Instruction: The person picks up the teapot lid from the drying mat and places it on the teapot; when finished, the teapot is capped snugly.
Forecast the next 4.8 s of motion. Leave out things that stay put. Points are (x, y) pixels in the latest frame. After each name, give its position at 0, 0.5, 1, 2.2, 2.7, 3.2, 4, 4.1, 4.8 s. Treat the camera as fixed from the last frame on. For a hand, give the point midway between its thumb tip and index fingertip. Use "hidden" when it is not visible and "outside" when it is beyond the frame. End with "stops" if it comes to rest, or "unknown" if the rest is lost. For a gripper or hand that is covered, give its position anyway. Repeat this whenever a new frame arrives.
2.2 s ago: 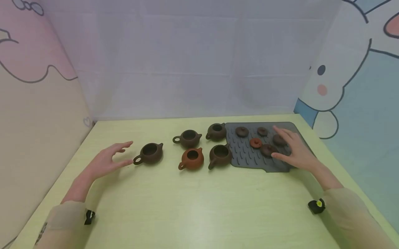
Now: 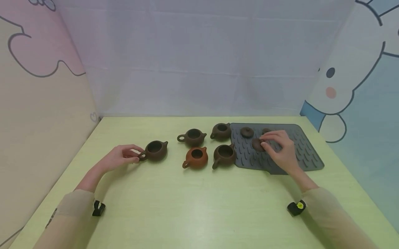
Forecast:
dark brown teapot lid: (260, 145) (238, 149) (215, 153) (167, 157) (157, 150) (153, 144) (155, 147) stops
right hand: (261, 142) (239, 145) (216, 149) (166, 152) (155, 144) (152, 138) (151, 143) stops

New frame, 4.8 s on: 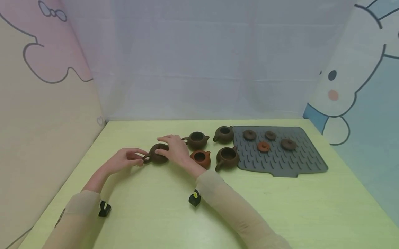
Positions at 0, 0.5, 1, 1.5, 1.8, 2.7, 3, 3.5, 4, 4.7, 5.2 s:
left hand: (144, 158) (142, 155) (139, 149) (151, 149) (161, 151) (182, 159) (183, 160) (185, 162) stops
right hand: (155, 144) (158, 145) (168, 148) (184, 151) (199, 150) (231, 139) (244, 137) (261, 136) (264, 142) (263, 143) (260, 141)

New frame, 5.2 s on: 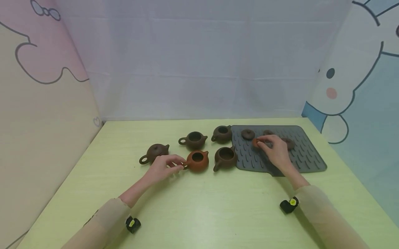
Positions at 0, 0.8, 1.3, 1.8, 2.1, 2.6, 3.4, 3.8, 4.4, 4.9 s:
red clay teapot lid: (258, 143) (241, 143) (226, 146) (213, 148) (206, 151) (198, 154) stops
left hand: (183, 165) (183, 165) (183, 166) (183, 166) (184, 166) (184, 166) (183, 165) (183, 166) (185, 164) (186, 156)
right hand: (258, 141) (240, 141) (226, 144) (213, 147) (206, 149) (198, 151) (196, 154) (196, 154) (197, 150) (208, 145)

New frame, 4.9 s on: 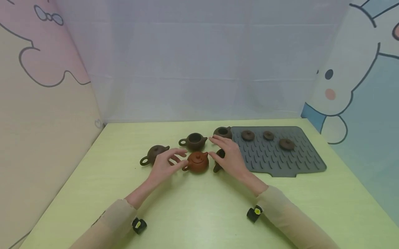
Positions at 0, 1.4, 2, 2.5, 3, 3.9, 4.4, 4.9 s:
dark brown teapot lid: (286, 144) (286, 144) (286, 144) (286, 144) (286, 143) (280, 138) (269, 137) (253, 139)
left hand: (186, 157) (213, 167) (215, 169) stops
right hand: (208, 146) (253, 134) (279, 130) (289, 135) (287, 140) (282, 134) (270, 134) (253, 137)

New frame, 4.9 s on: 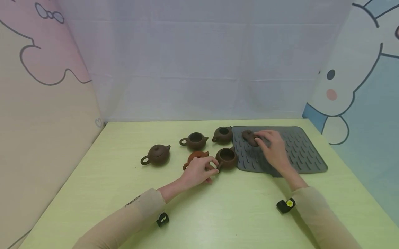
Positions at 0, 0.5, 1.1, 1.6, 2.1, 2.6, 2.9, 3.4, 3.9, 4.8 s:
dark brown teapot lid: (254, 140) (243, 143) (231, 149) (227, 153) stops
left hand: (218, 170) (218, 170) (218, 171) (218, 170) (218, 170) (218, 171) (218, 170) (216, 163) (202, 146) (187, 137)
right hand: (255, 137) (243, 140) (231, 146) (227, 150) stops

